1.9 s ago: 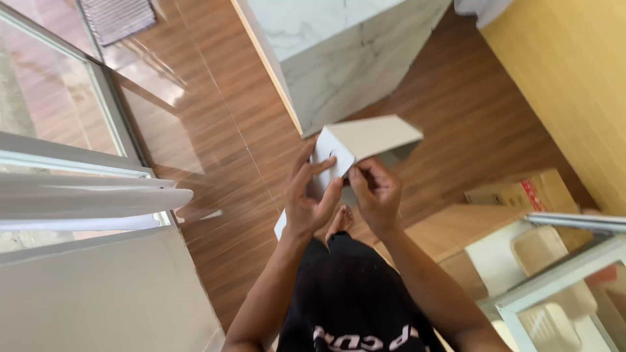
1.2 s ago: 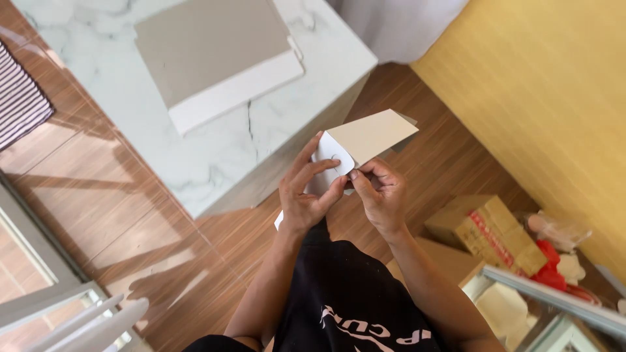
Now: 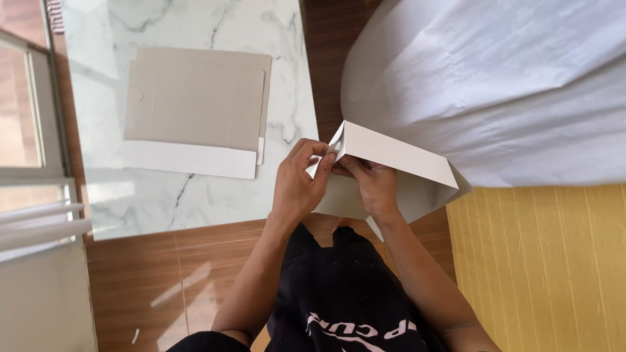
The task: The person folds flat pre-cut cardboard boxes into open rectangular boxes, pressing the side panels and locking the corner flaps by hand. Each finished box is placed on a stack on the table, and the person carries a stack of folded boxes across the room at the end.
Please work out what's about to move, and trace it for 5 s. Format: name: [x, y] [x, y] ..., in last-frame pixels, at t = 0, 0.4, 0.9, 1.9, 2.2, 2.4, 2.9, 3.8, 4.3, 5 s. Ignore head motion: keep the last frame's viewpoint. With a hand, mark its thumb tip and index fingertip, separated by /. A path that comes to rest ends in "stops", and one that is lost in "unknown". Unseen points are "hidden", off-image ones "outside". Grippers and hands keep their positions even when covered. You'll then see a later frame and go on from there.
white and grey folding cardboard box: [393, 174] [388, 158] [354, 150] [289, 172] [269, 166] [254, 159] [265, 157] [302, 96] [236, 114] [234, 99]
left hand: [333, 153]/[331, 152] [334, 150]/[330, 150] [310, 139]/[304, 140] [239, 141]/[243, 155] [220, 134]/[223, 139] [212, 130]/[213, 131] [208, 130]/[204, 123] [216, 110]/[236, 114] [217, 189]/[217, 191] [227, 133]/[217, 140]
right hand: [344, 157]/[344, 147] [346, 154]/[343, 144] [316, 135]/[311, 136] [274, 128]/[276, 129] [252, 122]/[254, 111] [247, 117]/[214, 86] [233, 85]/[271, 97] [356, 42]/[358, 42] [170, 22]/outside [247, 72]/[230, 48]

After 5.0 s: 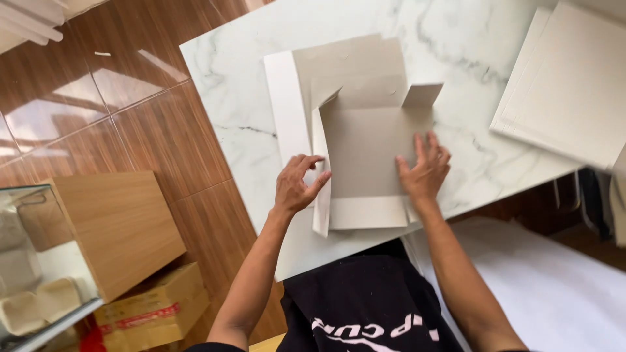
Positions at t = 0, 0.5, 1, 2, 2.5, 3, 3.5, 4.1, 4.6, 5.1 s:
white and grey folding cardboard box: [367, 159] [368, 145] [376, 146] [349, 141] [356, 143] [370, 149] [420, 144] outside outside outside
stack of flat box blanks with white flaps: [337, 73] [337, 73] [337, 73] [337, 73] [337, 73] [358, 74] [443, 36] outside outside outside
square white cardboard sheets: [567, 83] [567, 83] [567, 83] [567, 83] [567, 83] [567, 83] [567, 83] [567, 83] [625, 76] outside
left hand: [329, 172]/[320, 155] [313, 89]/[308, 90] [340, 120]/[316, 104] [302, 123]/[275, 119] [307, 142]/[301, 147] [328, 144]/[316, 135] [381, 130]/[368, 109] [550, 102]/[513, 62] [588, 82]/[574, 62] outside
right hand: [399, 161]/[420, 137] [389, 172]/[404, 136] [392, 216]/[382, 162] [373, 112]/[393, 67] [393, 134]/[416, 95] [410, 144]/[436, 115] [477, 159]/[467, 142] outside outside outside

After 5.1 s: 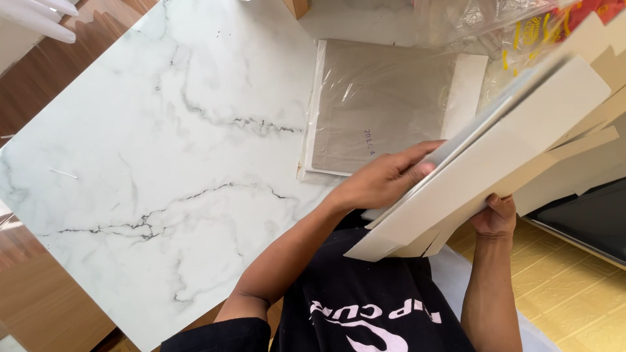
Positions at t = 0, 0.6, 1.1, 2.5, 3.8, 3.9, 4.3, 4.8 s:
white and grey folding cardboard box: [494, 161] [556, 262] [472, 165] [333, 158] [342, 169] [357, 165] [412, 159] [367, 162]
stack of flat box blanks with white flaps: [489, 132] [556, 248] [490, 119] [357, 94] [297, 163] [311, 169] [339, 160] [322, 160]
square white cardboard sheets: [455, 154] [552, 240] hidden hidden [223, 257] stops
clear plastic bag of cardboard sheets: [391, 108] [395, 114] [373, 114] [151, 194] stops
left hand: [429, 170]/[445, 141] [341, 137]/[322, 121] [309, 123]/[306, 127] [189, 200]/[174, 190] [293, 166]/[302, 144] [287, 156]/[303, 141] [297, 194]/[264, 165] [287, 169]/[291, 156]
right hand: [490, 196]/[486, 173] [568, 239]/[567, 224] [478, 201]/[485, 186] [343, 202]/[339, 203] [367, 224]/[347, 220] [383, 218]/[369, 210] [429, 183]/[418, 177] [385, 194]/[375, 191]

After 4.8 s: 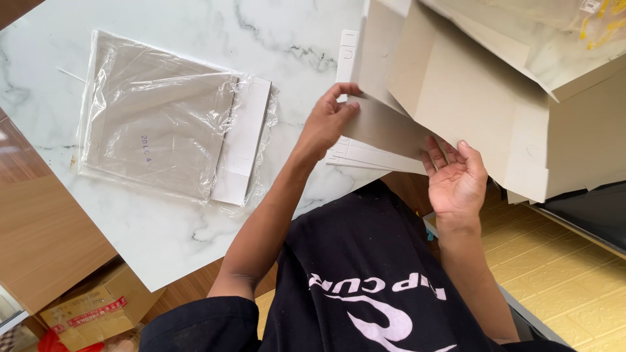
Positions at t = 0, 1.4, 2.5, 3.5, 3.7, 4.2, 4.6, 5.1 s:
white and grey folding cardboard box: [474, 98] [509, 77] [374, 121] stops
stack of flat box blanks with white flaps: [391, 103] [450, 62] [306, 88] stops
square white cardboard sheets: [362, 156] [353, 147] [129, 241] [511, 155] [541, 193] [387, 111] [308, 175] [249, 249]
left hand: [357, 105]/[360, 93] [346, 108]/[334, 91] [201, 205]/[210, 215] [339, 195]/[360, 166] [357, 191]/[368, 185] [281, 74]/[289, 68] [282, 129]/[273, 113] [237, 187]/[256, 165]
right hand: [464, 143]/[452, 140] [526, 112]/[513, 103] [344, 117]/[318, 129] [552, 110]/[535, 93] [578, 141]/[572, 126] [441, 134]/[455, 103] [405, 146]/[416, 125] [384, 158]/[396, 143]

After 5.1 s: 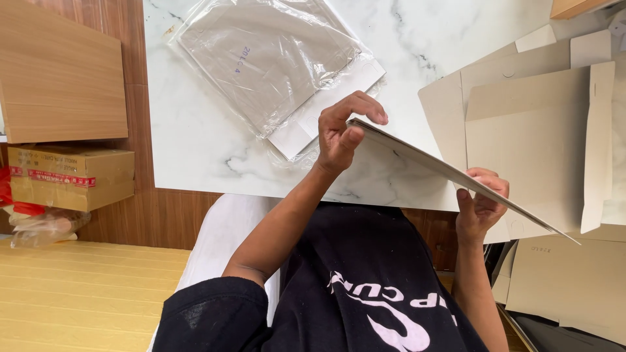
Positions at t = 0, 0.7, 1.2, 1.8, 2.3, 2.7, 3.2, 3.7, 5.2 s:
white and grey folding cardboard box: [536, 147] [536, 147] [536, 147] [536, 147] [536, 147] [536, 147] [536, 147] [536, 147] [602, 167]
stack of flat box blanks with white flaps: [455, 108] [455, 108] [455, 108] [455, 108] [455, 108] [455, 108] [455, 108] [455, 108] [534, 114]
square white cardboard sheets: [445, 176] [440, 154] [479, 129] [376, 160] [368, 128] [359, 116] [307, 95] hidden hidden
clear plastic bag of cardboard sheets: [276, 68] [276, 68] [276, 68] [268, 66] [276, 64] [265, 62] [266, 58] [283, 55] [283, 55]
left hand: [363, 131]/[379, 124] [344, 90]/[377, 107] [315, 120]/[294, 99] [275, 100]/[270, 103] [256, 129]/[255, 125] [263, 134]/[260, 132] [261, 134]/[258, 132] [285, 133]/[282, 128] [457, 99]/[459, 82]
right hand: [461, 188]/[477, 182] [463, 190]/[469, 194] [496, 174]/[508, 164] [415, 148]/[419, 140] [398, 133]/[406, 123] [391, 132]/[402, 124] [328, 119]/[335, 115] [365, 118]/[365, 106] [556, 220]/[571, 223]

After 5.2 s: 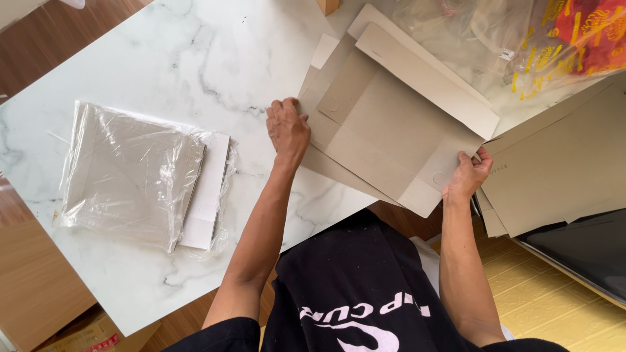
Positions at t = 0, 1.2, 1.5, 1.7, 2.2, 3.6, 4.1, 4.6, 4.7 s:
stack of flat box blanks with white flaps: [323, 117] [432, 80] [388, 107] [330, 101] [296, 127] hidden [313, 186] [300, 187] [294, 185]
clear plastic bag of cardboard sheets: [147, 176] [147, 176] [147, 176] [147, 176] [147, 176] [147, 176] [134, 183] [126, 172] [128, 171]
left hand: [303, 115]/[294, 102] [300, 128]/[272, 118] [247, 144]/[319, 143] [264, 135]/[265, 121] [232, 145]/[226, 123] [203, 189]/[153, 162] [172, 172]/[176, 146] [155, 165]/[162, 144] [154, 164]/[164, 140]
right hand: [463, 152]/[476, 146] [455, 164]/[466, 152] [392, 212]/[394, 205] [367, 207]/[358, 201] [434, 150]/[424, 132] unknown

